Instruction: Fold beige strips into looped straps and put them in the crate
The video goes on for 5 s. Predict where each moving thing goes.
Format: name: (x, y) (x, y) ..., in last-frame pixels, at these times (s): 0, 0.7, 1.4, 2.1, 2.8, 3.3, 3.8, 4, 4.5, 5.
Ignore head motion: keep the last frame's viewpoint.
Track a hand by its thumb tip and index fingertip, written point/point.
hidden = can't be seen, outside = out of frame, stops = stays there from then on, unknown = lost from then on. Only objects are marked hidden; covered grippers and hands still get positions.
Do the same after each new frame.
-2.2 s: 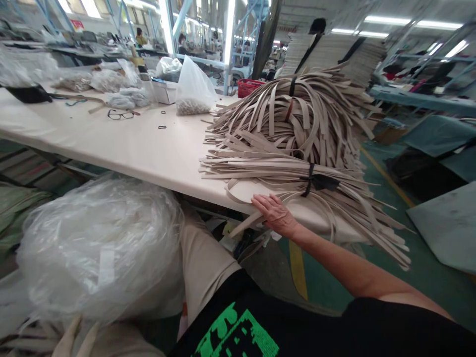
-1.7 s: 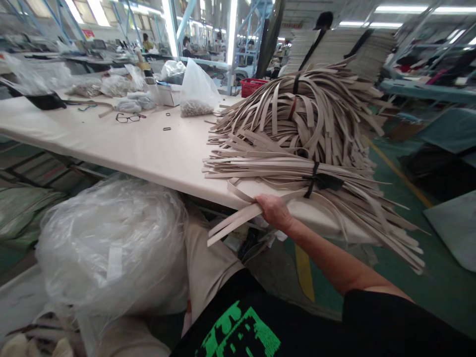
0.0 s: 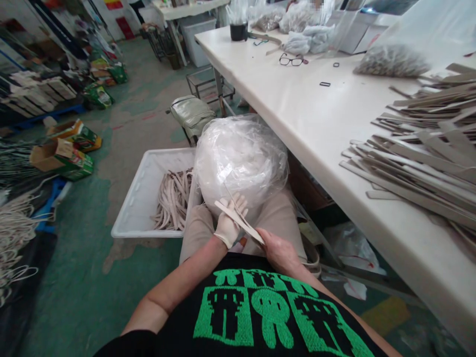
beige strip: (249, 230) (248, 234) (258, 218) (267, 212) (208, 175) (192, 184) (215, 204) (215, 213) (219, 226) (217, 229)
beige strip: (250, 230) (250, 234) (269, 214) (276, 210) (219, 168) (199, 174) (225, 194) (228, 202) (234, 226) (221, 226)
beige strip: (252, 233) (252, 236) (278, 213) (282, 212) (224, 167) (205, 172) (230, 193) (232, 200) (238, 230) (225, 226)
clear plastic sleeve: hidden hidden hidden (213, 202) (207, 219) (200, 233) (105, 250) (118, 254) (191, 218) (188, 219)
left hand: (234, 201)/(237, 192) (245, 195)/(252, 192) (239, 190)/(259, 192) (216, 182)/(213, 183) (207, 234)/(210, 231) (204, 254)/(203, 260) (69, 239)/(74, 232) (160, 222)/(163, 219) (184, 215)/(191, 215) (195, 217)/(196, 215)
right hand: (263, 242)/(255, 235) (251, 251)/(244, 250) (268, 230)/(260, 238) (269, 219)/(262, 226) (210, 184)/(211, 188) (193, 192)/(196, 196) (215, 202)/(215, 209) (219, 217)/(222, 225) (228, 238)/(232, 247) (221, 235)/(226, 243)

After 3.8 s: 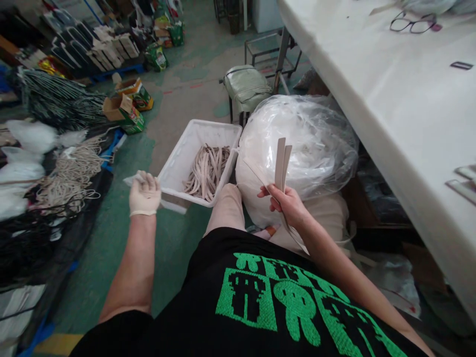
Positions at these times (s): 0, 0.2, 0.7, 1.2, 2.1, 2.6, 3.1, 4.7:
beige strip: (264, 185) (261, 195) (259, 209) (256, 211) (233, 194) (251, 199) (249, 201) (271, 208)
beige strip: (279, 178) (279, 187) (277, 214) (261, 210) (244, 195) (271, 191) (274, 193) (317, 216)
beige strip: (285, 178) (285, 187) (281, 219) (265, 210) (248, 196) (275, 190) (278, 194) (330, 214)
clear plastic sleeve: (156, 196) (167, 203) (231, 193) (229, 192) (216, 184) (237, 192) (233, 193) (250, 195)
left hand: (134, 178)/(138, 174) (201, 188)/(205, 186) (226, 187)/(231, 190) (236, 193)/(237, 191) (243, 193)/(241, 194) (236, 188)/(237, 189) (243, 193)/(242, 190) unknown
right hand: (267, 183)/(261, 190) (267, 200)/(264, 208) (269, 223)/(269, 233) (260, 217)/(262, 227) (257, 206)/(247, 194) (265, 203)/(256, 191) (270, 209)/(262, 198) (297, 227)/(282, 214)

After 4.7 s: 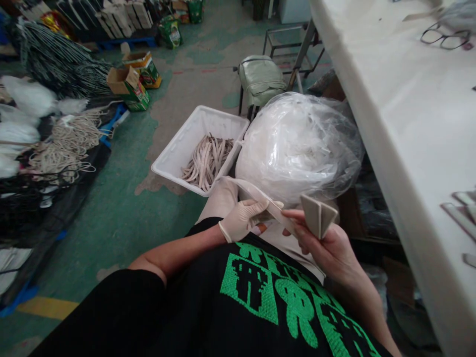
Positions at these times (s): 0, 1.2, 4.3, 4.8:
beige strip: (268, 205) (254, 242) hidden hidden
beige strip: (313, 218) (321, 237) (262, 199) outside
beige strip: (326, 218) (334, 241) (264, 202) outside
clear plastic sleeve: (249, 189) (246, 225) hidden hidden
right hand: (291, 227)/(278, 213) (298, 249)/(292, 256) (255, 206)/(249, 200) outside

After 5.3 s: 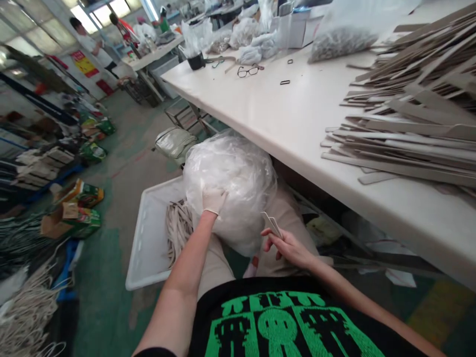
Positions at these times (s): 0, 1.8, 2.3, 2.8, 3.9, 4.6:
beige strip: (271, 226) (227, 224) (216, 224) (207, 214) (194, 268) (191, 263)
beige strip: (276, 227) (231, 225) (222, 225) (213, 214) (199, 266) (196, 263)
clear plastic sleeve: hidden (193, 247) (214, 258) (207, 245) (131, 278) (173, 259)
left hand: (223, 192)/(225, 193) (192, 247)/(199, 234) (216, 261)/(217, 254) unknown
right hand: (265, 233)/(261, 235) (221, 231)/(223, 252) (202, 248)/(213, 243) (202, 235)/(207, 234) (187, 284)/(203, 294) (187, 280)/(202, 289)

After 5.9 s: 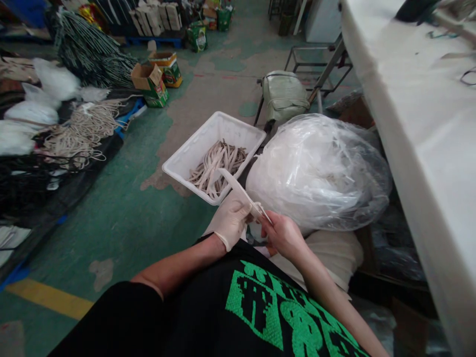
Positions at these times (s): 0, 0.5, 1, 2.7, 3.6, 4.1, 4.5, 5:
beige strip: (242, 195) (252, 207) (250, 202) (265, 261) (294, 251) (250, 219) (218, 180) hidden
beige strip: (264, 214) (277, 222) (276, 219) (347, 212) (382, 232) (362, 255) (323, 278) (301, 240)
clear plastic sleeve: (232, 182) (241, 196) (241, 196) (273, 214) (283, 265) (240, 211) (218, 180) hidden
left hand: (248, 199)/(249, 198) (251, 201)/(253, 200) (258, 206)/(261, 205) (273, 218)/(279, 216) (306, 253)/(299, 256) (225, 181)/(225, 184) (232, 105)/(228, 111) (307, 235)/(309, 236)
right hand: (260, 218)/(266, 235) (264, 218)/(269, 236) (268, 220)/(274, 238) (330, 207)/(310, 205) (341, 220)/(328, 220) (339, 244)/(336, 247) (257, 227)/(249, 220) (285, 231)/(272, 237)

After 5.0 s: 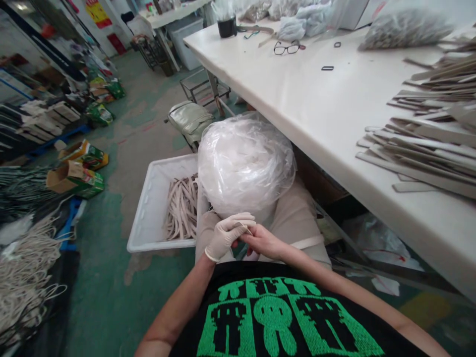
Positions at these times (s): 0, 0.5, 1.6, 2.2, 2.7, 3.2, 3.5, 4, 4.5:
beige strip: (249, 231) (267, 214) (262, 190) (264, 193) (275, 181) (239, 202) (240, 188) (229, 221) (235, 208)
clear plastic sleeve: hidden hidden hidden hidden (237, 222) (255, 258) (260, 271) (206, 243) (162, 221)
left hand: (247, 225)/(251, 223) (238, 177)/(237, 175) (231, 217)/(233, 216) (236, 193)/(240, 191) (220, 203)/(227, 200) (244, 244)/(256, 242) (254, 255)/(267, 257) (181, 208)/(188, 197) (172, 195)/(176, 186)
right hand: (233, 234)/(232, 245) (265, 226)/(263, 233) (260, 196)/(256, 199) (261, 197)/(258, 199) (265, 189)/(258, 192) (236, 201)/(226, 214) (230, 203)/(227, 202) (224, 249)/(220, 245) (220, 239)/(214, 220)

